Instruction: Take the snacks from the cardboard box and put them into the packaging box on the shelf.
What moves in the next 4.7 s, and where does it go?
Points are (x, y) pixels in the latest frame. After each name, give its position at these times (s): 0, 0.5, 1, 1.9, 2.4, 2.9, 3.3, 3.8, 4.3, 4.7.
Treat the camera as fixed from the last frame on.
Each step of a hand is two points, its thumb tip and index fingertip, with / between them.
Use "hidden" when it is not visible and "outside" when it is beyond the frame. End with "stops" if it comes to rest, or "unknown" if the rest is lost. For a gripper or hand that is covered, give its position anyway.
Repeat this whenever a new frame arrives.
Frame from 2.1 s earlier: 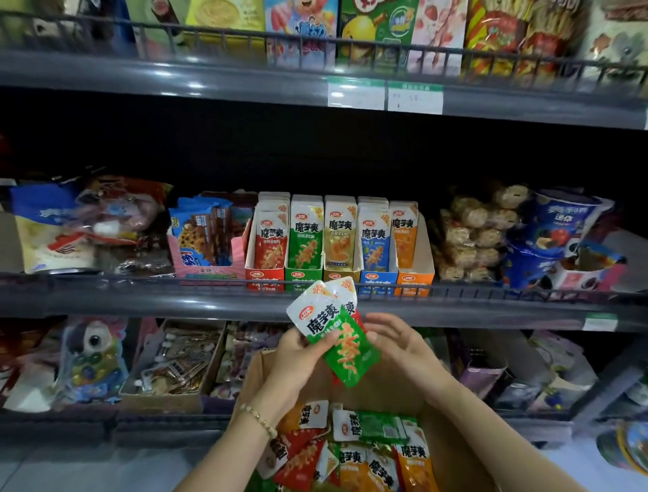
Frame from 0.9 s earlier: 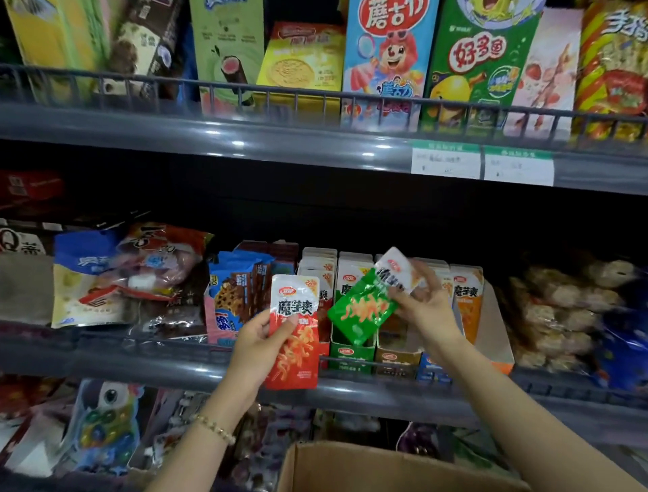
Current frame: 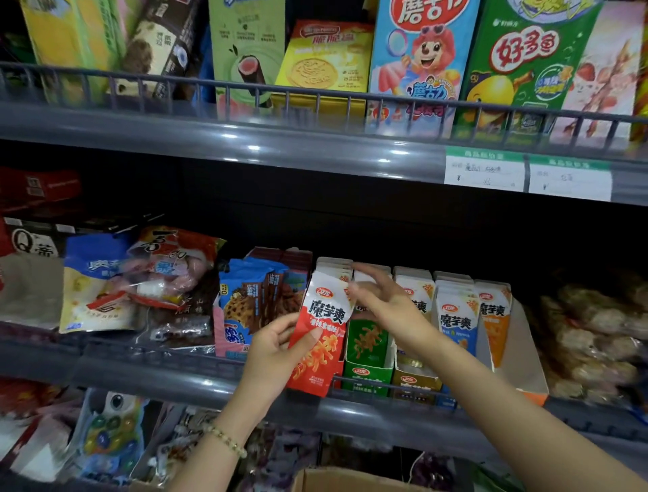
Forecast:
red konjac snack packet: (321, 333) (329, 310) (331, 305) (326, 311) stops
left hand: (320, 330)/(316, 313) (316, 336)/(314, 324) (321, 360)/(323, 352) (339, 400)/(333, 365) outside outside outside outside outside outside
right hand: (345, 287)/(347, 263) (341, 293)/(344, 259) (336, 287)/(341, 255) (375, 367)/(372, 328) outside outside outside outside outside outside

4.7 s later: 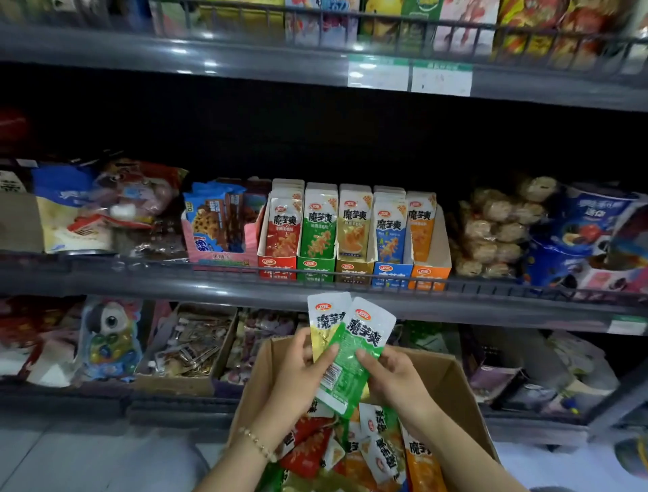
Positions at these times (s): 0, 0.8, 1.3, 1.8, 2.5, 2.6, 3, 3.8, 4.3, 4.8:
green konjac snack packet: (354, 357) (308, 307) (305, 267) (295, 226) (316, 230) (323, 228) (331, 200) (320, 227) stops
gold konjac snack packet: (326, 329) (338, 325) (348, 277) (373, 202) (354, 226) stops
left hand: (343, 344)/(335, 330) (345, 328)/(343, 320) (341, 288)/(333, 267) (317, 232)/(302, 224) (326, 238)/(322, 234) (331, 239)/(328, 234) (314, 253)/(303, 227) (315, 263)/(307, 234) (321, 382)/(323, 364) (307, 434)/(311, 428)
right hand: (357, 352)/(347, 346) (355, 305)/(359, 270) (358, 264)/(362, 227) (387, 198)/(398, 172) (349, 195)/(349, 173) (337, 206)/(341, 176) (347, 187)/(350, 161) (332, 226)/(332, 201) (359, 379)/(352, 364) (329, 439)/(334, 444)

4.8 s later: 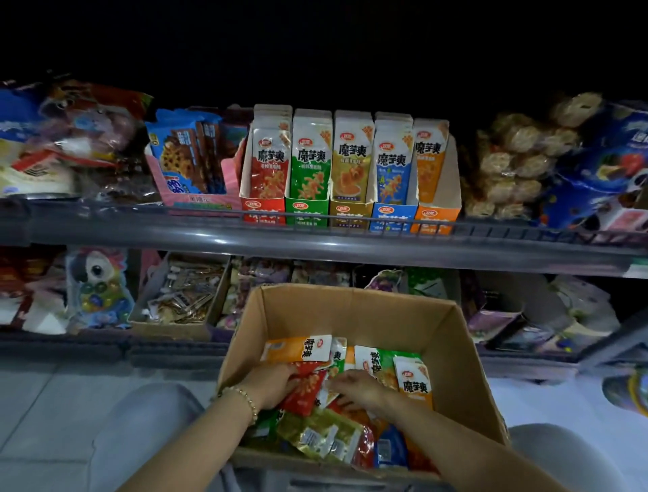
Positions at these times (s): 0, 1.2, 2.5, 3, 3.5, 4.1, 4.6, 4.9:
pair of red konjac snack packets: (306, 391) (359, 287) (406, 257) (354, 260) (311, 276) (283, 247) (240, 202) (276, 127)
blue konjac snack packet: hidden (327, 360) (299, 269) (318, 288) (275, 276) (243, 242) (203, 196) (197, 175)
left hand: (302, 377)/(307, 372) (354, 326)/(353, 303) (294, 281)/(298, 273) (338, 258)/(342, 251) (316, 270)/(314, 261) (278, 257)/(266, 232) (218, 192)/(215, 184) (192, 152)/(200, 147)
right hand: (325, 382)/(330, 385) (368, 293)/(361, 278) (412, 254)/(406, 249) (357, 259)/(349, 271) (321, 267)/(336, 247) (296, 226)/(309, 183) (253, 201)/(263, 150) (292, 123)/(313, 87)

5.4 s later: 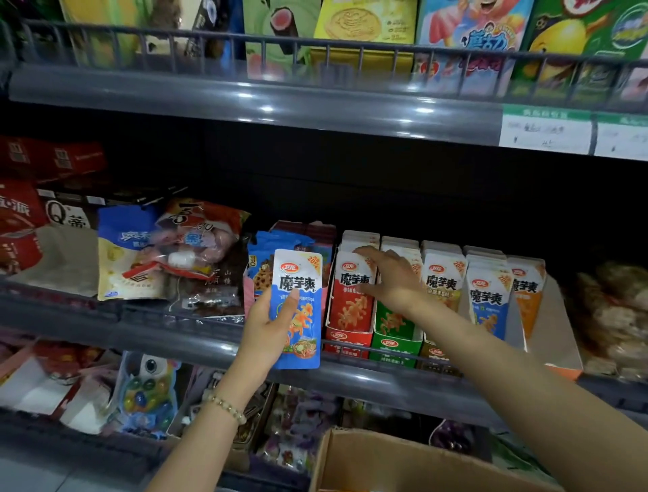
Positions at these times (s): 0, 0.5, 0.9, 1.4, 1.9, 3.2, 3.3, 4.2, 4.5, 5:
blue konjac snack packet: (297, 309) (371, 334) (505, 334) (508, 306) (509, 321) stops
bunch of gold konjac snack packets: hidden hidden hidden hidden hidden outside outside (466, 485) outside outside
left hand: (296, 290)/(303, 285) (368, 311)/(373, 302) (494, 315)/(488, 314) (488, 354)/(479, 337) (489, 358)/(483, 344) outside outside (454, 470)/(423, 431) (455, 483)/(457, 479) (470, 468)/(445, 429)
right hand: (356, 284)/(356, 246) (392, 286)/(389, 257) (505, 310)/(501, 266) (505, 282)/(499, 253) (521, 299)/(517, 269) outside outside outside/(459, 485) outside (474, 480)/(460, 455)

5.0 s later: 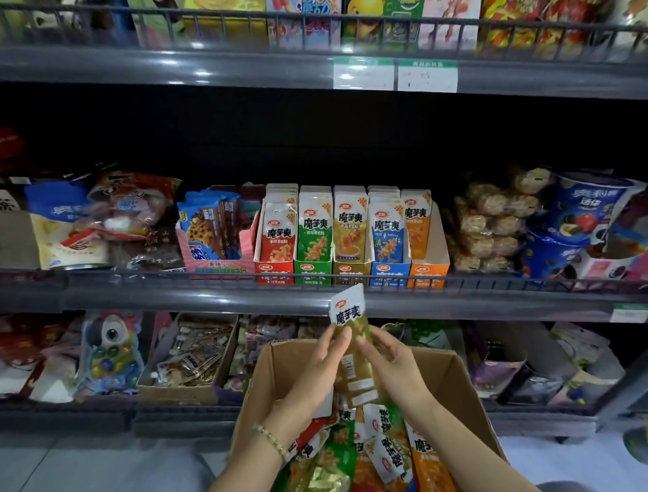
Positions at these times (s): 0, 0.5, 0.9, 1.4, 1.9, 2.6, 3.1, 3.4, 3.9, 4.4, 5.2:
bunch of gold konjac snack packets: (353, 346) (342, 332) (351, 289) (375, 209) (350, 227) stops
orange konjac snack packet: (428, 459) (428, 459) (428, 459) (428, 459) (428, 459) (428, 459) (428, 459) (428, 459) (425, 472) (395, 437) (341, 343)
red konjac snack packet: hidden hidden hidden hidden hidden hidden hidden hidden (380, 444) (363, 430) (318, 330)
left hand: (348, 326)/(343, 315) (349, 336)/(348, 321) (349, 278)/(356, 273) (342, 242)/(337, 227) (343, 258)/(341, 246) (344, 256)/(341, 241) (325, 347)/(325, 335) (337, 403)/(333, 385) (351, 429)/(340, 415) (351, 422)/(340, 410) (338, 360)/(329, 337)
right hand: (357, 338)/(349, 326) (359, 318)/(368, 277) (358, 270)/(358, 241) (387, 201)/(394, 175) (353, 210)/(350, 184) (354, 227)/(350, 198) (365, 351)/(356, 325) (389, 415)/(390, 391) (389, 455)/(387, 423) (381, 444)/(380, 429) (362, 340)/(367, 310)

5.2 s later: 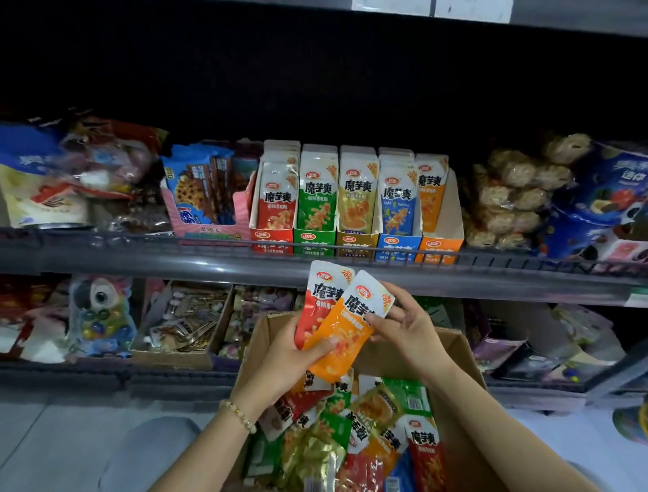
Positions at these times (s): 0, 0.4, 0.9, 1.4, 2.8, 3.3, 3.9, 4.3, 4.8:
orange konjac snack packet: (347, 327) (316, 271) (474, 164) (440, 180) (432, 193) stops
red konjac snack packet: (318, 304) (294, 262) (354, 215) (368, 204) (272, 198) (277, 203) stops
green konjac snack packet: (335, 402) (335, 402) (335, 402) (335, 402) (335, 402) (335, 402) (335, 402) (335, 402) (346, 417)
left hand: (339, 339)/(330, 313) (313, 289)/(310, 270) (361, 209)/(362, 212) (374, 201)/(370, 211) (271, 238)/(271, 220) (284, 244)/(283, 227) (334, 378)/(330, 370) (337, 409)/(330, 393) (338, 449)/(337, 417)
right hand: (365, 318)/(373, 286) (346, 269)/(349, 237) (490, 172)/(503, 140) (436, 171)/(439, 150) (270, 185)/(266, 157) (288, 194)/(288, 162) (374, 390)/(366, 366) (372, 420)/(389, 388) (351, 436)/(361, 422)

